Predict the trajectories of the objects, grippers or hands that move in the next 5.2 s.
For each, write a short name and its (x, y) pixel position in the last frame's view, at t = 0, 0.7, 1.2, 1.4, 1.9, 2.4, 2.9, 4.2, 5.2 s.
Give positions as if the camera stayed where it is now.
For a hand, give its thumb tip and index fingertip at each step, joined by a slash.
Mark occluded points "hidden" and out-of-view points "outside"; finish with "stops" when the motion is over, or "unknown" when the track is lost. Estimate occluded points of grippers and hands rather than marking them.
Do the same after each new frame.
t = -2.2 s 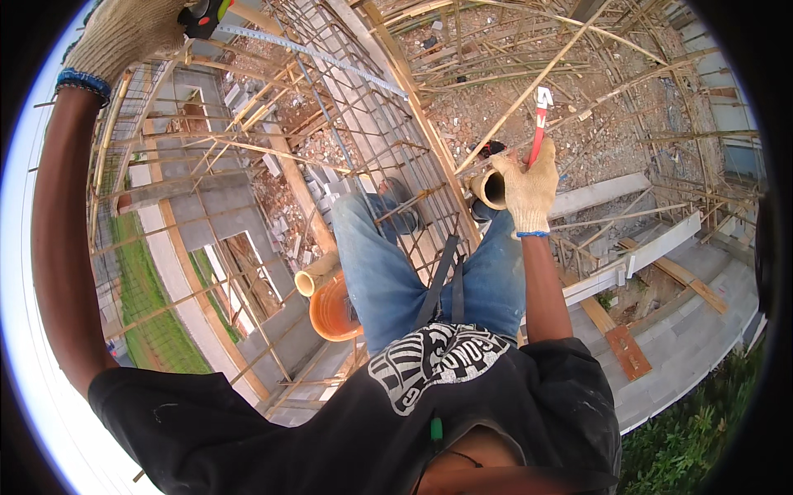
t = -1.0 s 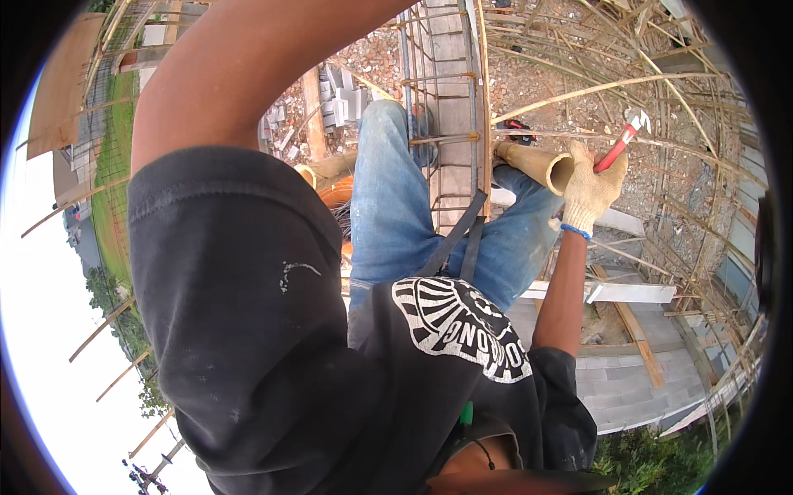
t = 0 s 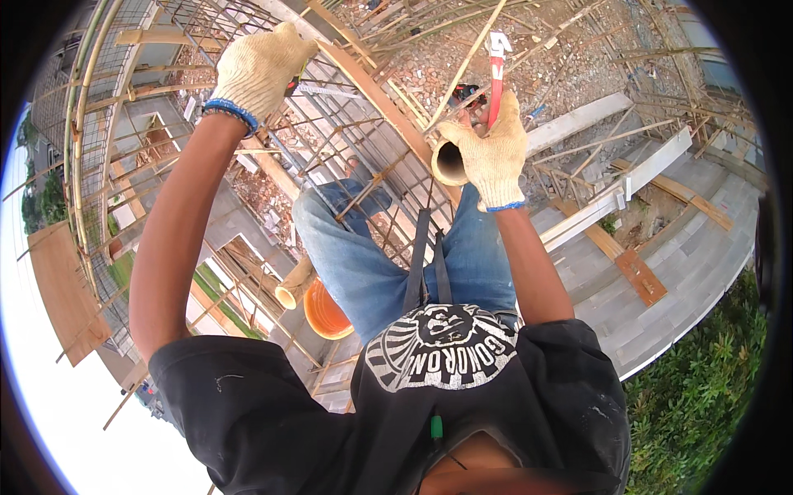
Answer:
black and neon-green tape measure: (291, 84) (317, 59) (315, 58) (316, 58) (310, 61) (312, 63) (184, 197) (313, 298) (220, 366)
red-handled claw hammer: (494, 101) (508, 115) (506, 120) (507, 122) (507, 122) (511, 117) (501, 104) (512, 70) (510, 88)
left hand: (272, 71)/(305, 46) (297, 59)/(330, 42) (293, 69)/(331, 37) (294, 77)/(333, 33) (284, 82)/(323, 34) (286, 80)/(328, 32) (179, 237)/(168, 155) (319, 294)/(309, 305) (240, 365)/(189, 352)
right hand: (440, 122)/(489, 116) (442, 136)/(500, 118) (446, 142)/(500, 116) (451, 145)/(502, 119) (447, 145)/(499, 118) (451, 137)/(501, 118) (445, 123)/(491, 106) (461, 79)/(495, 62) (465, 95)/(493, 85)

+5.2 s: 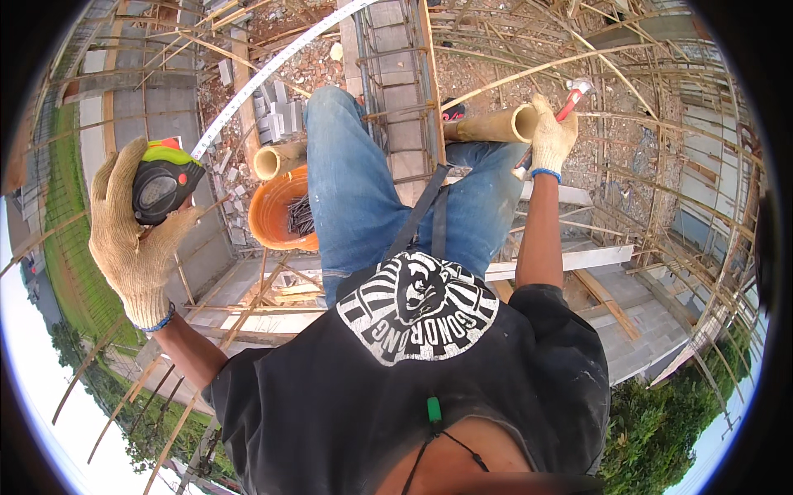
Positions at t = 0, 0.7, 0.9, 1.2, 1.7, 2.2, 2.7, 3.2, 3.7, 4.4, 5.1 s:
black and neon-green tape measure: (164, 183) (143, 124) (175, 61) outside (511, 17) (526, 29) (465, 80) (476, 103) (483, 121) (497, 118) (497, 116)
red-handled claw hammer: (564, 113) (561, 113) (560, 113) (558, 107) (562, 113) (558, 108) (561, 110) (560, 124) (566, 132) (571, 134) (514, 112)
left hand: (189, 198)/(139, 139) (140, 209)/outside (146, 166)/outside (218, 109)/outside (422, 18)/outside (449, 22)/(582, 17) (430, 84)/(500, 61) (447, 117)/(493, 94) (469, 132)/(502, 124) (487, 127)/(522, 124) (489, 122)/(509, 112)
right hand: (533, 96)/(550, 104) (525, 96)/(549, 117) (524, 96)/(548, 115) (521, 90)/(545, 111) (527, 94)/(548, 118) (523, 88)/(544, 115) (524, 92)/(547, 117) (522, 102)/(548, 125) (529, 118)/(554, 130) (541, 129)/(568, 134) (493, 106)/(503, 108)

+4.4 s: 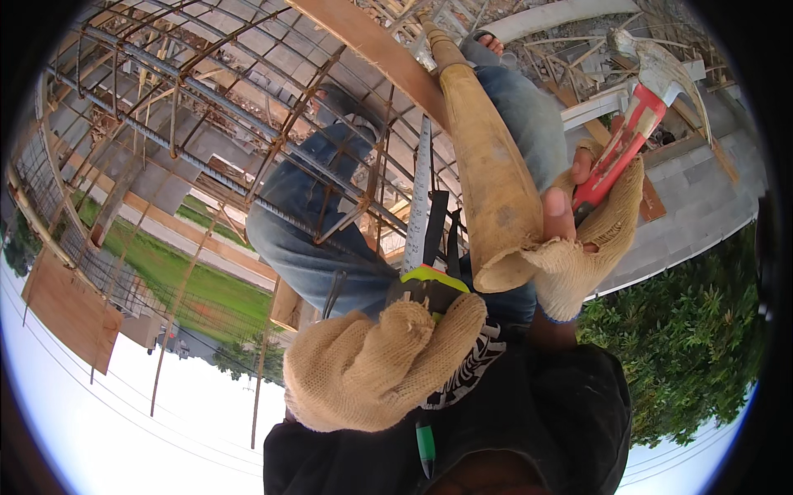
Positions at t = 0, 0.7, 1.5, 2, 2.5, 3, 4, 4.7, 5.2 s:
black and neon-green tape measure: (429, 295) (425, 298) (427, 309) (420, 310) (399, 296) (381, 275) (380, 348) (362, 303) (367, 319)
red-handled claw hammer: (616, 156) (498, 27) (409, 48) (410, 46) (403, 30) (475, 14) (569, 260) (551, 241) (545, 206)
left hand: (417, 320)/(469, 309) (415, 319)/(439, 298) (432, 341)/(454, 317) (436, 334)/(485, 329) (410, 320)/(461, 302) (402, 319)/(435, 295) (390, 351)/(391, 339) (381, 309)/(385, 285) (379, 321)/(381, 301)
right hand: (546, 178)/(609, 136) (459, 45)/(477, 21) (401, 101)/(432, 76) (395, 95)/(427, 73) (397, 68)/(409, 48) (458, 30)/(463, 21) (489, 292)/(523, 237) (499, 261)/(541, 196) (526, 218)/(533, 180)

